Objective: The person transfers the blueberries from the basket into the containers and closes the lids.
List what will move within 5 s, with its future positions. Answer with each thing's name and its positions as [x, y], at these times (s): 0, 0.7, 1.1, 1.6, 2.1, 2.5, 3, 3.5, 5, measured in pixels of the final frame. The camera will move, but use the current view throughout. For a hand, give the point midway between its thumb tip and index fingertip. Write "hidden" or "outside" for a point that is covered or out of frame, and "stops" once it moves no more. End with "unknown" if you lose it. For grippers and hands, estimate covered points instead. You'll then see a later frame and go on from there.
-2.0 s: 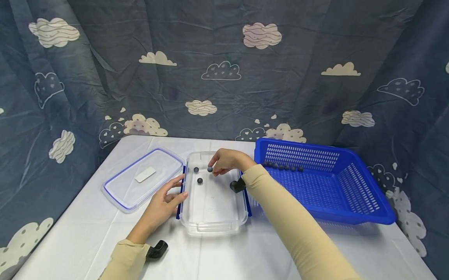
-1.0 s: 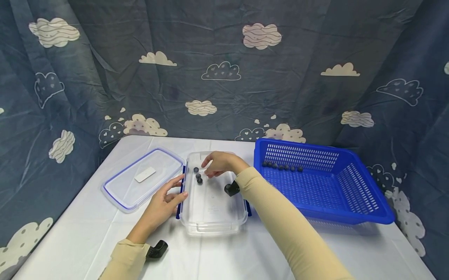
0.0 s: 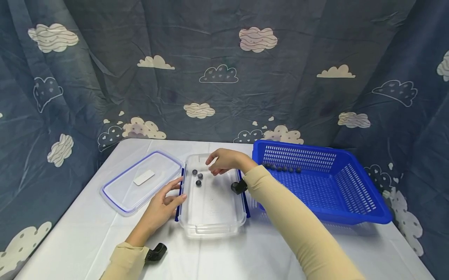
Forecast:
right hand: [215, 167] [222, 161] [227, 157] [239, 152] [252, 150] [264, 149] [280, 151] [291, 157] [304, 170]

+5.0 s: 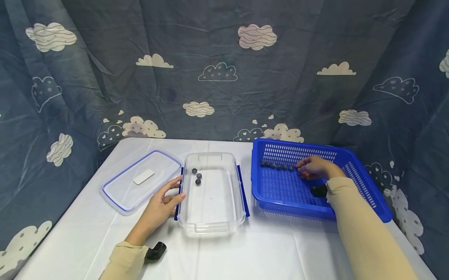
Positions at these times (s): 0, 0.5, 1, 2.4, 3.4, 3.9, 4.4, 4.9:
blueberry: [297, 169] [299, 169] [294, 167] [247, 149] [216, 161] [207, 170] stops
right hand: [304, 168] [305, 168] [300, 165] [252, 150] [222, 163] [213, 172] stops

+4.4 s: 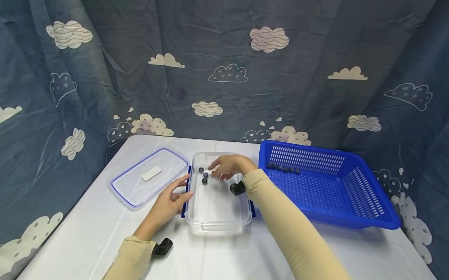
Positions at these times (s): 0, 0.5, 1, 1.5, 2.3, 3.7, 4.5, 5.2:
right hand: [217, 173] [219, 171] [222, 166] [228, 160] [243, 153] [278, 149] [300, 160] [302, 170]

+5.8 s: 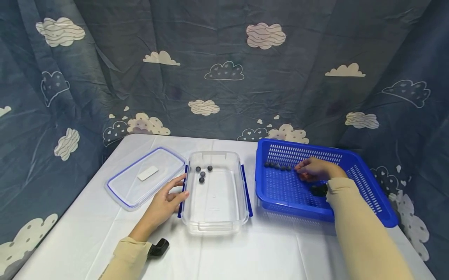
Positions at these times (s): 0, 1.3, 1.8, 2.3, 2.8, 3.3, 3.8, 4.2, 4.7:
blueberry: [296, 170] [295, 164] [290, 160] [285, 159] [279, 156] [267, 155] [252, 156] [240, 157] [226, 160]
right hand: [303, 171] [302, 163] [295, 160] [290, 158] [284, 156] [273, 156] [257, 158] [245, 159] [230, 160]

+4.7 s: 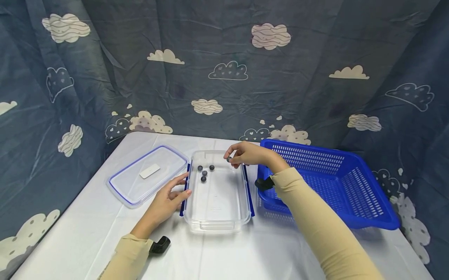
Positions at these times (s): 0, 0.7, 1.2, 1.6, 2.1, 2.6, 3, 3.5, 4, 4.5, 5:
blueberry: [229, 159] [220, 162] [232, 170] stops
right hand: [233, 160] [224, 163] [225, 160] [232, 155] [252, 149] [270, 146] [284, 150] [293, 157] [293, 163] [293, 167] [294, 169]

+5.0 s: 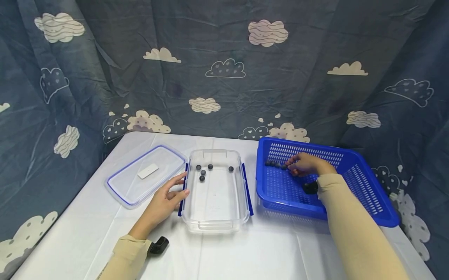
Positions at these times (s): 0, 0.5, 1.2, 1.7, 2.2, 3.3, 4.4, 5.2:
blueberry: [287, 166] [288, 167] [284, 164] [276, 161] [269, 159] [247, 160] [223, 162] [216, 165]
right hand: [293, 167] [295, 167] [290, 164] [282, 161] [276, 158] [253, 161] [227, 166] [223, 168]

